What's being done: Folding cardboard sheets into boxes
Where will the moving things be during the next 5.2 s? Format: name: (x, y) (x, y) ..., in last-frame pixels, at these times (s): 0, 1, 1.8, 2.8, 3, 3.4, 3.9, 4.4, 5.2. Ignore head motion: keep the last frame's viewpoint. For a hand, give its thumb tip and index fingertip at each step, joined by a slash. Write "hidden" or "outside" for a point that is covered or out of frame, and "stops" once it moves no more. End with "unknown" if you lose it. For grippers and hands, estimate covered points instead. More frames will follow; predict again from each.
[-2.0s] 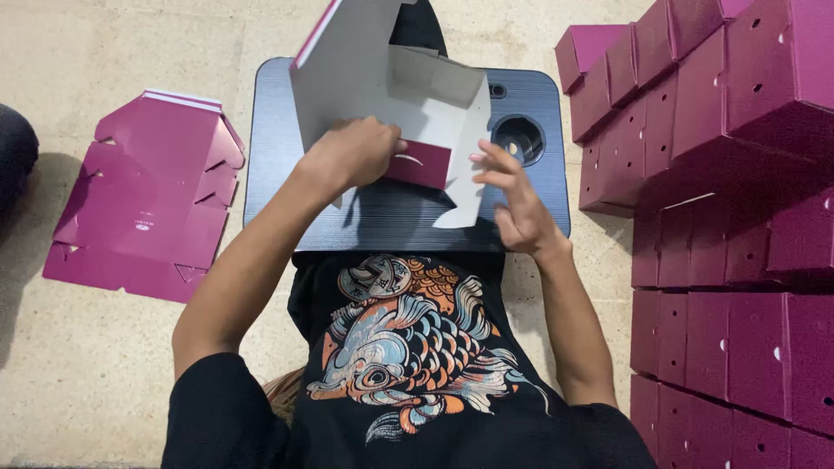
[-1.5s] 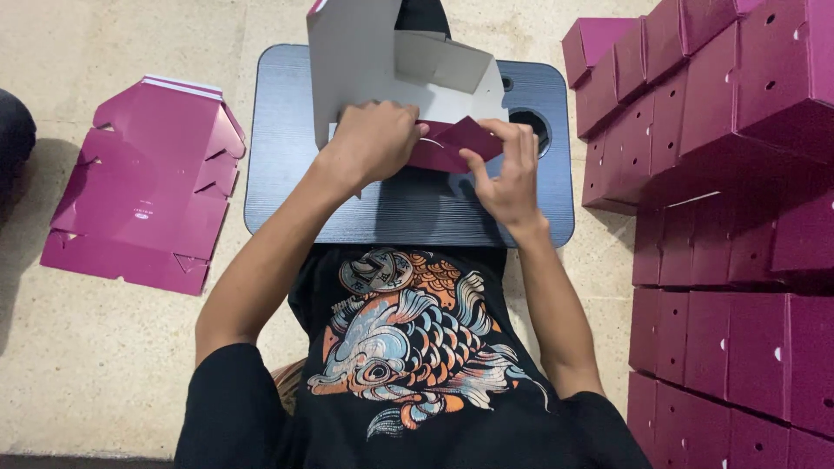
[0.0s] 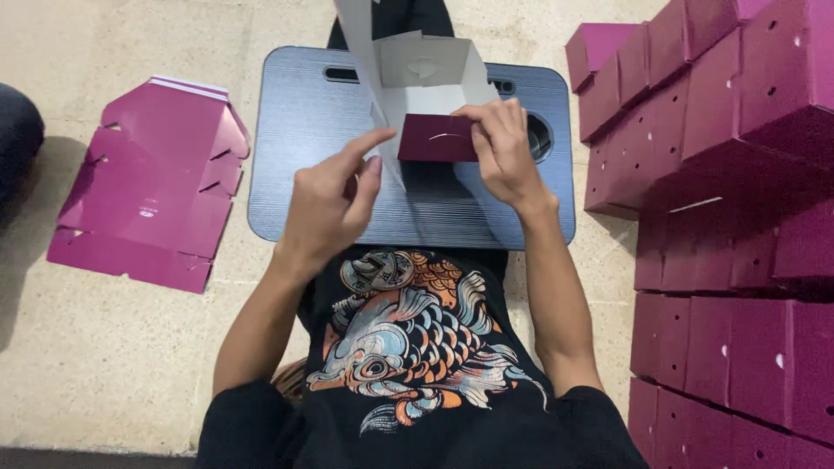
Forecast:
magenta cardboard box: (430, 102) (423, 106) (426, 129) (430, 124) (428, 121) (410, 119) (439, 131) (434, 130) (437, 124)
left hand: (375, 163)/(394, 133) (413, 136)/(395, 124) (360, 124)/(376, 108) (367, 107)/(383, 93) (362, 103)/(350, 97) (324, 81)/(320, 77) (388, 128)/(366, 107) (384, 132)/(368, 97) (362, 134)/(368, 89)
right hand: (475, 126)/(454, 115) (443, 141)/(428, 121) (491, 117)/(488, 100) (485, 120)/(499, 91) (489, 116)/(511, 84) (515, 100)/(569, 73) (515, 125)/(517, 91) (482, 135)/(512, 90) (509, 100)/(516, 85)

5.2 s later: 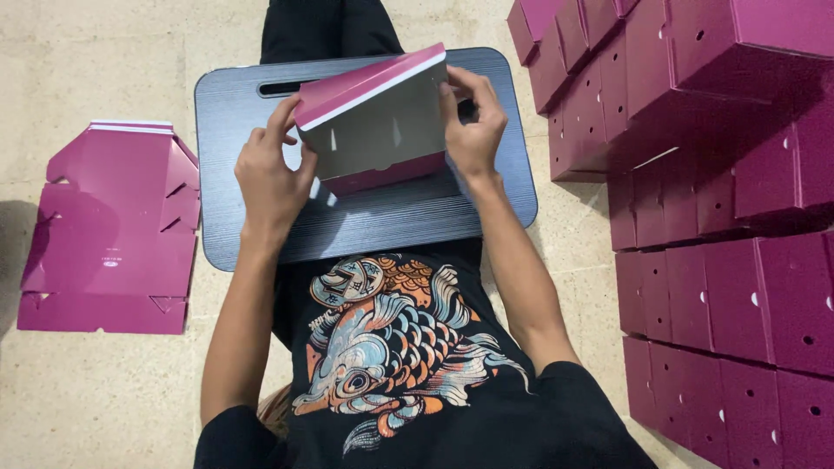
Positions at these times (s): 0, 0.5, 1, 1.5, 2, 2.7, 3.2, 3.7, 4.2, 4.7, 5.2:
magenta cardboard box: (375, 124) (381, 121) (371, 119) (368, 122) (371, 123) (362, 125) (362, 125) (362, 125) (367, 126) (382, 129) (587, 162)
left hand: (304, 147)/(296, 101) (310, 144)/(303, 91) (301, 148)/(291, 87) (316, 157)/(312, 114) (340, 178)/(334, 143) (336, 169)/(334, 147) (336, 167)/(335, 149) (337, 167)/(337, 147) (333, 168)/(337, 146) (343, 146)/(319, 100) (299, 215)/(313, 179)
right hand: (442, 87)/(447, 70) (433, 86)/(455, 40) (444, 129)/(428, 91) (425, 150)/(420, 115) (429, 154)/(420, 126) (430, 155)/(416, 130) (434, 148)/(420, 134) (432, 148)/(421, 136) (431, 162)/(419, 152) (446, 129)/(453, 96) (657, 198)/(684, 150)

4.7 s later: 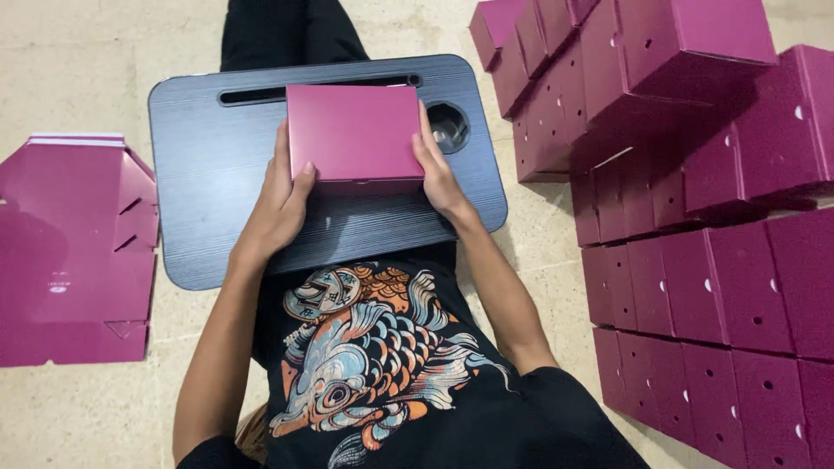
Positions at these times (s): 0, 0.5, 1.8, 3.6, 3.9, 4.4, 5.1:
magenta cardboard box: (354, 137) (555, 163) (552, 216) stops
flat magenta and white cardboard sheet: (68, 251) (68, 251) (68, 251) hidden (208, 182) (366, 251) (367, 245)
left hand: (315, 154)/(287, 108) (272, 226)/(284, 188) (181, 278)/(150, 254) unknown
right hand: (417, 136)/(423, 103) (619, 196)/(640, 150) (530, 245)/(537, 234) (489, 219)/(466, 212) (488, 219)/(466, 211) (499, 219)/(476, 205) (432, 254)/(455, 207)

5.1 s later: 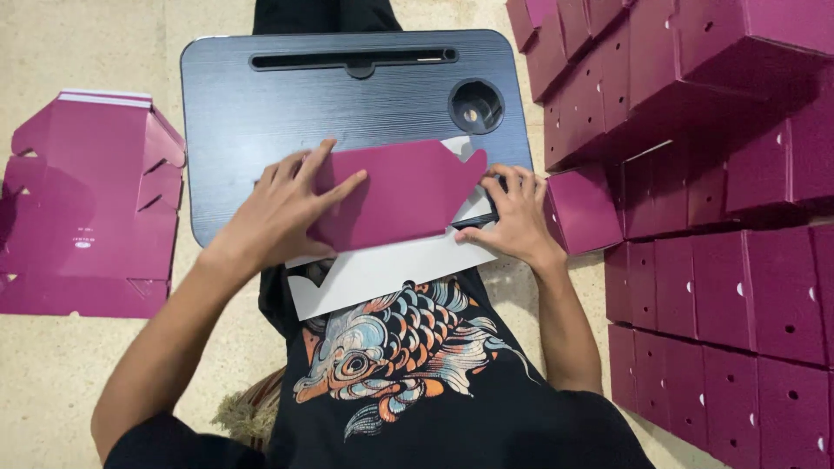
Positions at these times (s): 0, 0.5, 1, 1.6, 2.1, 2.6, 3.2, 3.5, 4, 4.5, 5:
flat magenta and white cardboard sheet: (388, 221) (377, 199) (369, 178) (369, 157) stops
dark blue-grey lap desk: (356, 137) (356, 137) (356, 137) (356, 137) (356, 137) (356, 137) (356, 137) (356, 137) (356, 137) (360, 112) (351, 99)
left hand: (328, 261)/(362, 176) (339, 197)/(384, 135) (312, 115)/(311, 70) (214, 135)/(215, 101) (278, 283)/(268, 258) (293, 288)/(288, 266) (270, 278)/(268, 251) (272, 269)/(270, 244) (270, 275)/(265, 253) (210, 276)/(228, 238) (229, 227)/(239, 231)
right hand: (453, 236)/(480, 189) (457, 236)/(472, 180) (468, 236)/(474, 202) (532, 237)/(527, 236) (494, 251)/(494, 234) (536, 222)/(539, 204) (624, 224)/(627, 210) (612, 229)/(613, 220) (532, 221)/(532, 219) (552, 213)/(551, 211) (518, 145)/(527, 128)

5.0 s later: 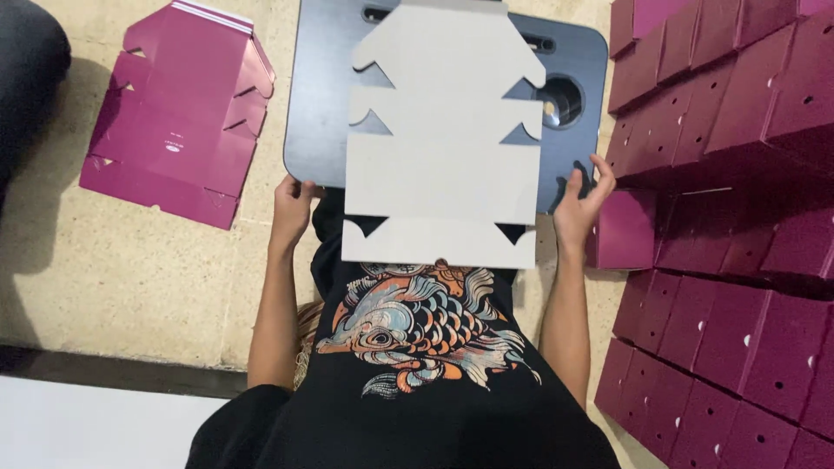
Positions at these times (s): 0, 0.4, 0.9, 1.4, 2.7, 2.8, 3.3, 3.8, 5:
flat magenta and white cardboard sheet: (444, 138) (443, 133) (457, 176) (442, 180) stops
left hand: (312, 180)/(316, 183) (346, 202)/(361, 206) (367, 230)/(331, 270) (458, 99)/(465, 87) (463, 114)/(470, 85) (463, 114)/(470, 86) (454, 101)/(467, 78) (450, 99)/(458, 64) (446, 95)/(438, 55)
right hand: (578, 172)/(590, 160) (528, 175)/(527, 159) (482, 187)/(490, 157) (425, 183)/(447, 136) (478, 85)/(480, 49) (477, 84)/(488, 42) (476, 84)/(480, 50) (484, 89)/(474, 70) (465, 82)/(462, 59)

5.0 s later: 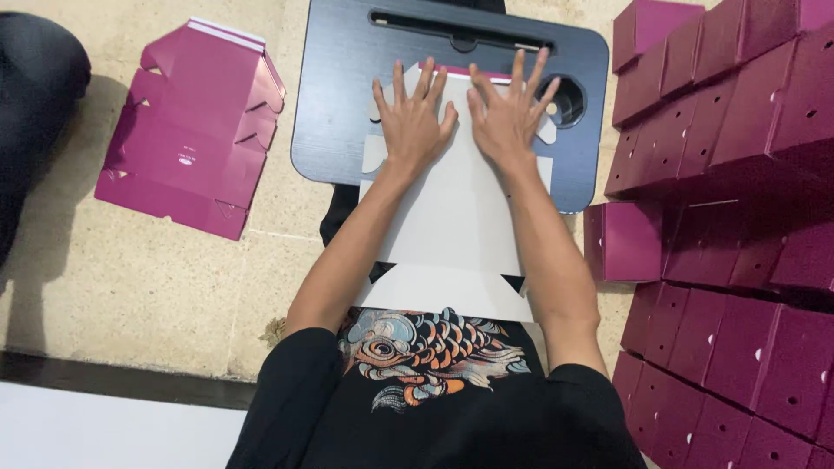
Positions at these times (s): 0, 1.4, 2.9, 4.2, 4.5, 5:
left hand: (451, 105)/(443, 67) (443, 99)/(440, 68) (469, 116)/(486, 104) (488, 100)/(501, 85) (481, 111)/(496, 91) (476, 111)/(497, 89)
right hand: (470, 93)/(467, 71) (535, 92)/(517, 85) (517, 131)/(548, 122) (511, 123)/(502, 111) (509, 111)/(508, 103) (513, 67)/(548, 43)

